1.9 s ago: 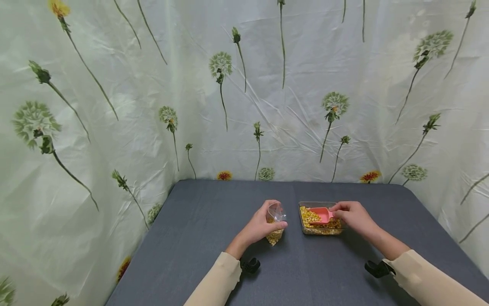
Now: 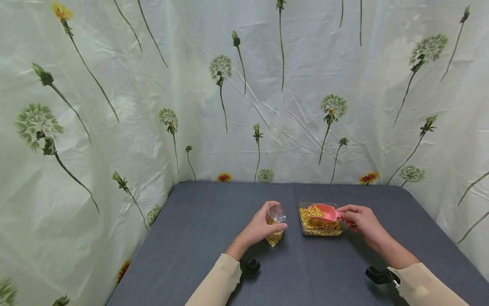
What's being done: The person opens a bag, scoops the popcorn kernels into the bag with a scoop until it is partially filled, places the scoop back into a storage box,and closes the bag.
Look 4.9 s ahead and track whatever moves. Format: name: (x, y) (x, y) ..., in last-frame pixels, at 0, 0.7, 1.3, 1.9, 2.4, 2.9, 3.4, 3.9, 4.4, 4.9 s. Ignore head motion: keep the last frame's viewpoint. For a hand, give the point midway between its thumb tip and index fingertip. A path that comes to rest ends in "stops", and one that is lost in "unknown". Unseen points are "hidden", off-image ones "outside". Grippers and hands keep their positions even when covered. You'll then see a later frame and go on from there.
pink plastic scoop: (326, 213) (322, 210) (309, 208) (298, 210) (289, 214) (286, 215) stops
right hand: (337, 213) (334, 210) (322, 208) (309, 209) (300, 211) (296, 213) (295, 209) stops

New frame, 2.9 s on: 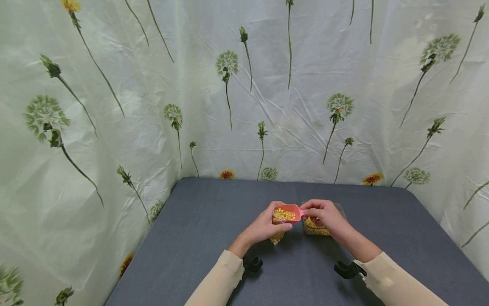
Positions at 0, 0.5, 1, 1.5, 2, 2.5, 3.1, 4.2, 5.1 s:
pink plastic scoop: (290, 213) (289, 211) (289, 209) (289, 209) (289, 210) (288, 212) (289, 211) (295, 208) (319, 207)
right hand: (300, 212) (299, 208) (299, 205) (299, 204) (298, 205) (296, 207) (297, 207) (305, 209) (329, 207)

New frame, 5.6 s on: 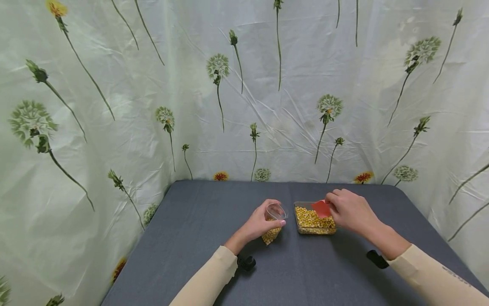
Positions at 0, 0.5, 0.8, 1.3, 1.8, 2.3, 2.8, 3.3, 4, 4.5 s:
pink plastic scoop: (322, 209) (325, 210) (322, 211) (313, 211) (314, 216) (315, 218) (316, 215) (320, 213) (323, 211) (318, 209)
right hand: (328, 208) (331, 212) (328, 209) (321, 209) (322, 215) (323, 218) (327, 217) (332, 216) (334, 214) (329, 212)

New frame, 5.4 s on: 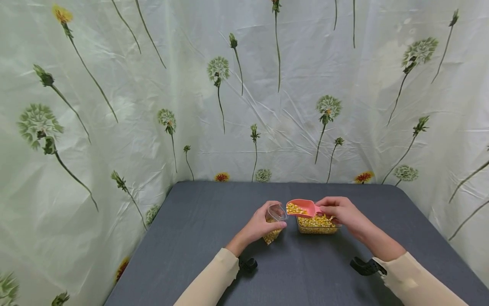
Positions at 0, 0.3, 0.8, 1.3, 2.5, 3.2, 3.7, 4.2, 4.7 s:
pink plastic scoop: (304, 208) (299, 209) (291, 211) (287, 213) (286, 212) (293, 209) (311, 202) (310, 210) (325, 212)
right hand: (315, 208) (309, 208) (302, 209) (298, 210) (297, 209) (303, 206) (324, 198) (320, 205) (333, 210)

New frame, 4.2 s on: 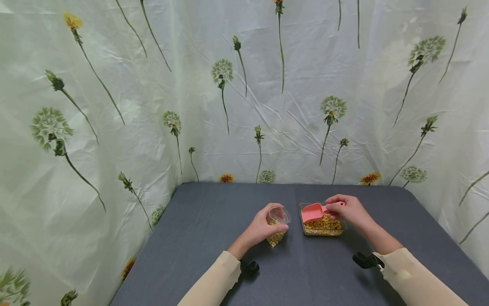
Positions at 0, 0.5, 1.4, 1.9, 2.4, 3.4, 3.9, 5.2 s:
pink plastic scoop: (314, 212) (330, 214) (337, 212) (335, 218) (322, 219) (324, 217) (325, 214) (313, 207)
right hand: (325, 206) (338, 211) (343, 209) (342, 214) (331, 217) (335, 215) (337, 213) (326, 205)

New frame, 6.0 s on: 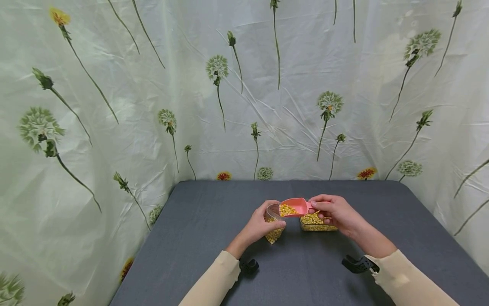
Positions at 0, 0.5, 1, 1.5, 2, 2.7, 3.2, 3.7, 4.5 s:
pink plastic scoop: (296, 207) (290, 210) (285, 210) (283, 210) (295, 201) (315, 205) (319, 212) (334, 208) (312, 209)
right hand: (308, 204) (300, 207) (294, 207) (290, 208) (305, 199) (325, 203) (329, 210) (344, 206) (323, 206)

